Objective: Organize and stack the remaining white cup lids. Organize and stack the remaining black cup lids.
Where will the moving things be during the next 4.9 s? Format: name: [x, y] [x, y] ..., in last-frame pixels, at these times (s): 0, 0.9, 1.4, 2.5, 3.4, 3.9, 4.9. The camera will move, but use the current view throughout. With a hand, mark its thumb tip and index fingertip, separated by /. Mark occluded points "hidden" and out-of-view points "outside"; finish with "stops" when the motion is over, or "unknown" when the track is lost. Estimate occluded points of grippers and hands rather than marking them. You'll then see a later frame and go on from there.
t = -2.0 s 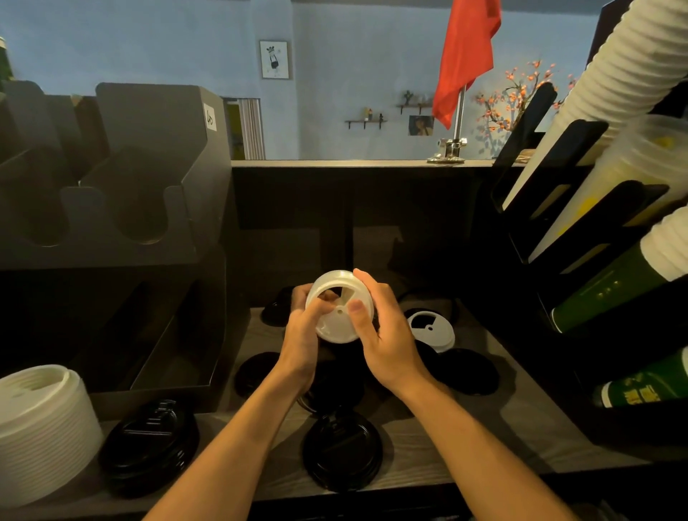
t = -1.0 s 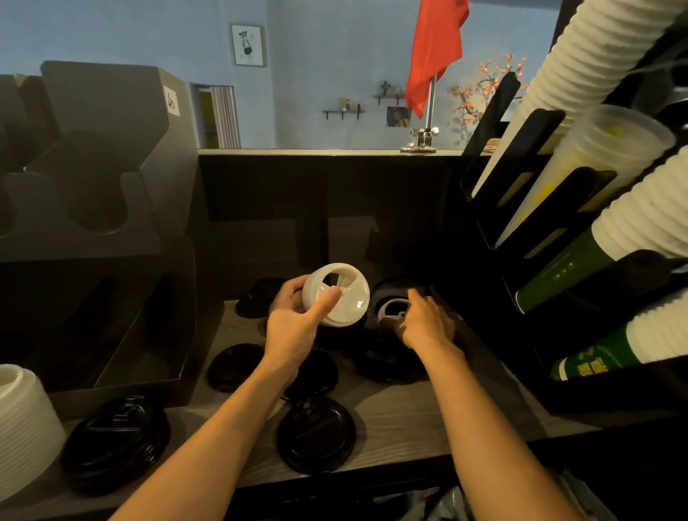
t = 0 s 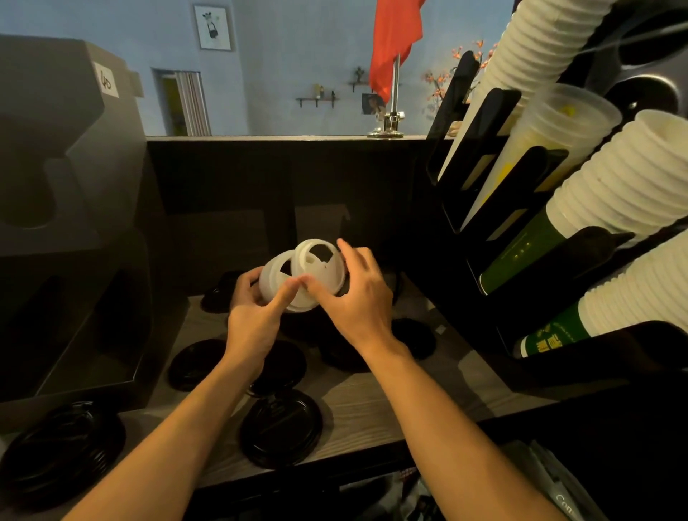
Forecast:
small stack of white cup lids: [286, 283] [279, 283] [207, 265] outside outside outside outside
white cup lid: [318, 266] [297, 281] [202, 256] outside outside outside outside
black cup lid: [279, 428] [279, 428] [279, 428] [279, 428] [279, 428] [279, 428] [273, 398]
left hand: [298, 282]/[270, 265] [287, 282]/[277, 269] [199, 268]/[182, 243] outside outside outside [250, 388]/[239, 367]
right hand: [303, 273]/[339, 239] [278, 293]/[310, 253] [237, 237]/[242, 222] outside outside outside [254, 429]/[283, 353]

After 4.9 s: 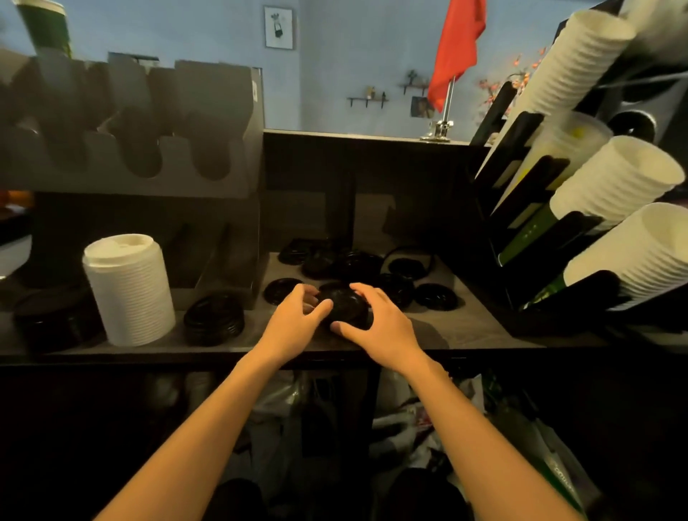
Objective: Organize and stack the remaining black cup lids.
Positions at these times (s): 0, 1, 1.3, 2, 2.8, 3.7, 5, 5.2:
black cup lid: [342, 309] [333, 304] [317, 293] [317, 281] [334, 291] [330, 291] [376, 293] [365, 289]
black cup lid: hidden [376, 289] [362, 285] [348, 284] [338, 286] [333, 286] [376, 291] [365, 286]
black cup lid: [435, 297] [435, 297] [435, 297] [435, 297] [435, 297] [435, 297] [414, 299] [409, 298]
left hand: [329, 298]/[320, 289] [329, 292]/[327, 277] [318, 284]/[308, 267] [317, 273]/[320, 272] [337, 284]/[334, 277] [338, 285]/[329, 270] [380, 281]/[374, 277] [370, 278]/[357, 262]
right hand: [333, 320]/[351, 281] [399, 274]/[390, 271] [387, 270]/[375, 263] [363, 284]/[360, 267] [352, 284]/[354, 274] [345, 282]/[346, 264] [401, 300]/[419, 286] [394, 300]/[427, 277]

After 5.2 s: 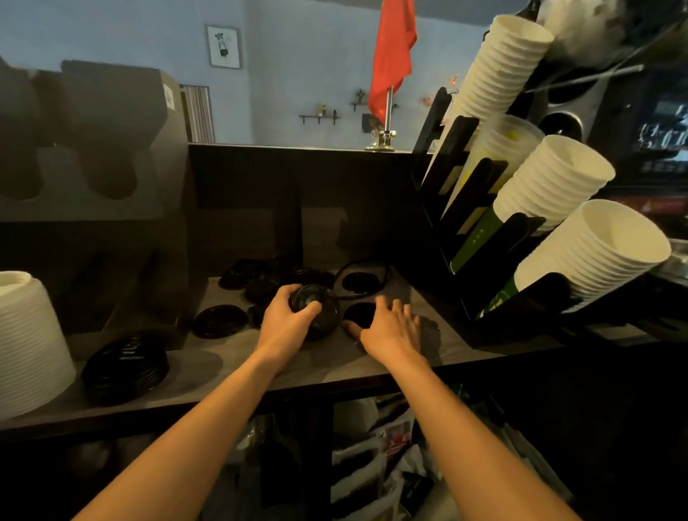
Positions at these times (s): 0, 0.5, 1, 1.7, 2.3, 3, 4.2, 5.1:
black cup lid: [363, 316] [346, 297] [328, 319] [323, 316] [213, 309] [211, 314] [214, 307] hidden
black cup lid: [219, 321] [219, 321] [219, 321] [219, 321] hidden hidden [264, 297] [248, 308]
left hand: [318, 299]/[303, 282] [302, 296]/[299, 284] [315, 284]/[322, 287] [328, 311]/[317, 286] [215, 297]/[203, 290] [214, 303]/[198, 294] [236, 294]/[220, 281] [234, 298]/[237, 298]
right hand: [348, 320]/[381, 292] [333, 308]/[369, 264] [330, 341]/[330, 284] [330, 317]/[333, 280] [236, 326]/[241, 287] [229, 334]/[243, 307] [232, 301]/[263, 279] [246, 293]/[248, 267]

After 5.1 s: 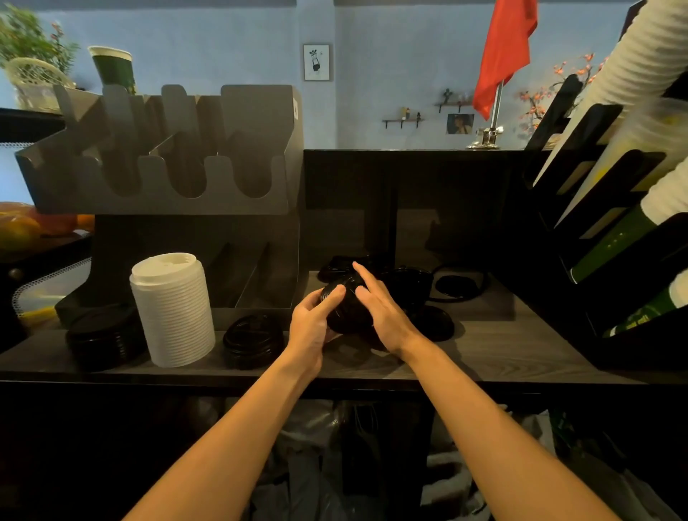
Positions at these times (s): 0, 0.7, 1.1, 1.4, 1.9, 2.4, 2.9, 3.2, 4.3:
black cup lid: [346, 301] [358, 312] [354, 310] [347, 308] [352, 307] [351, 310] [353, 307] [351, 305] [333, 303]
black cup lid: hidden [403, 285] [403, 285] [403, 285] [404, 289] [410, 289] [409, 293] [406, 297] [380, 301]
black cup lid: [431, 323] [413, 323] [409, 322] [413, 340] stops
left hand: [343, 288]/[343, 289] [354, 300]/[341, 295] [350, 298]/[337, 293] [344, 296]/[331, 293] [349, 296]/[336, 291] [348, 297]/[336, 293] [353, 297]/[338, 291] [351, 296]/[334, 290] [328, 291]/[312, 289]
right hand: [354, 285]/[354, 262] [402, 322]/[410, 300] [386, 331]/[405, 298] [404, 292]/[415, 271] [409, 284]/[418, 283] [419, 287]/[432, 272] [408, 283]/[425, 272] [402, 295]/[405, 296] [365, 309]/[371, 290]

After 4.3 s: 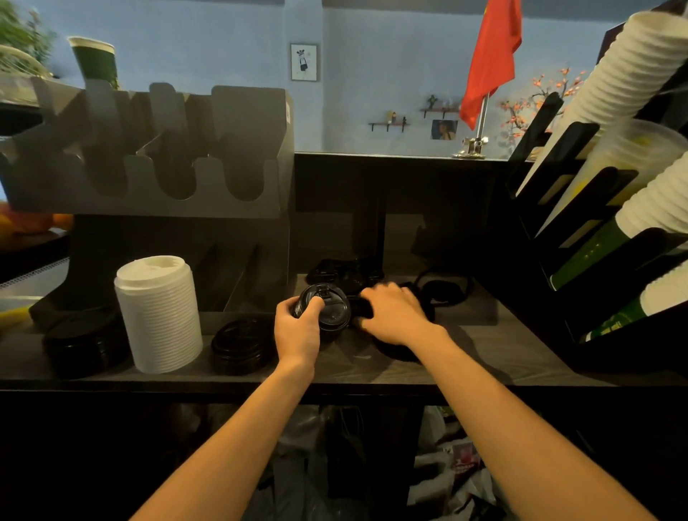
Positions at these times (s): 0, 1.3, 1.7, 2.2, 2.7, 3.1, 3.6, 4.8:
black cup lid: [371, 306] [363, 289] [341, 306] [335, 309] [335, 316] [281, 308] [244, 307] [238, 325]
left hand: [319, 295]/[303, 293] [314, 304]/[299, 291] [313, 304]/[308, 291] [326, 290]/[319, 286] [317, 287]/[318, 287] [273, 297]/[266, 292] [234, 316]/[209, 294] [263, 352]/[222, 312]
right hand: [355, 313]/[361, 294] [376, 289]/[387, 270] [351, 304]/[361, 287] [346, 308]/[360, 289] [334, 307]/[338, 291] [279, 300]/[293, 281] [252, 292]/[254, 295] [252, 306]/[261, 306]

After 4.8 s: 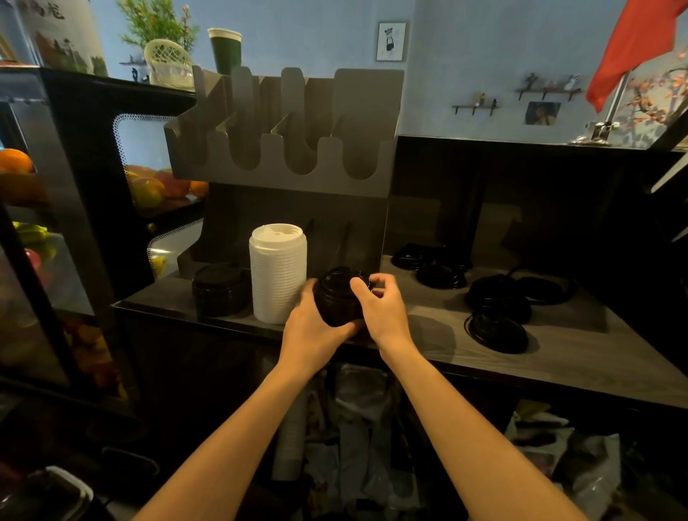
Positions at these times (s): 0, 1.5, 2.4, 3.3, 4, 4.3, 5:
black cup lid: [498, 332] [498, 332] [476, 297] [439, 294] [454, 295] stops
black cup lid: [499, 297] [499, 297] hidden [488, 287] [479, 290] [476, 292] [466, 294]
left hand: [364, 319]/[328, 279] [391, 312]/[374, 273] [465, 291]/[448, 287] [437, 275]/[429, 268] [449, 271]/[458, 269] [447, 269]/[459, 268] [444, 263]/[443, 261]
right hand: [357, 277]/[362, 278] [407, 281]/[408, 277] [462, 307]/[488, 274] [479, 300]/[502, 264] [470, 305]/[494, 263] [467, 308]/[488, 265] [466, 317]/[474, 263]

